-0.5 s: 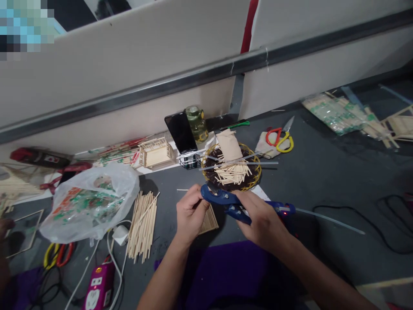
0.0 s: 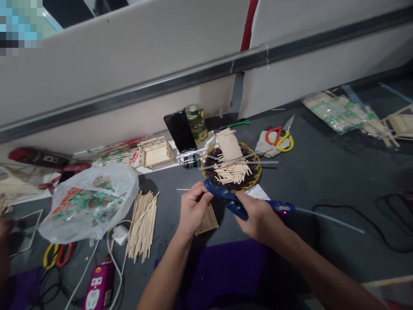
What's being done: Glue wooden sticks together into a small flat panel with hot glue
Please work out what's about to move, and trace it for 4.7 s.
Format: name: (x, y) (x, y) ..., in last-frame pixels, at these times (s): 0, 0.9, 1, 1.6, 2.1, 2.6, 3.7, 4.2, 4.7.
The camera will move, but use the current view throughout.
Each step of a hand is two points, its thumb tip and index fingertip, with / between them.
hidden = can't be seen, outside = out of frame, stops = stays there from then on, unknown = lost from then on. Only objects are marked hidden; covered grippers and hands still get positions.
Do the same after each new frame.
blue pipe cutter: (225, 198) (225, 196) (224, 198) (218, 264) (224, 267) stops
short wooden stick: hidden hidden hidden (187, 195) (205, 227) (208, 237) (213, 231) stops
left hand: (214, 191)/(214, 199) (216, 189)/(213, 196) (218, 190)/(215, 195) (198, 198)/(196, 190) (208, 229)/(207, 218) (197, 228)/(199, 224) (206, 235)/(206, 232) stops
right hand: (239, 211)/(233, 204) (236, 210)/(234, 206) (235, 211)/(233, 207) (231, 278)/(220, 245) (211, 232)/(209, 227) (214, 232)/(215, 230) (220, 226)/(219, 226) (220, 226)/(218, 227) (225, 225)/(221, 224)

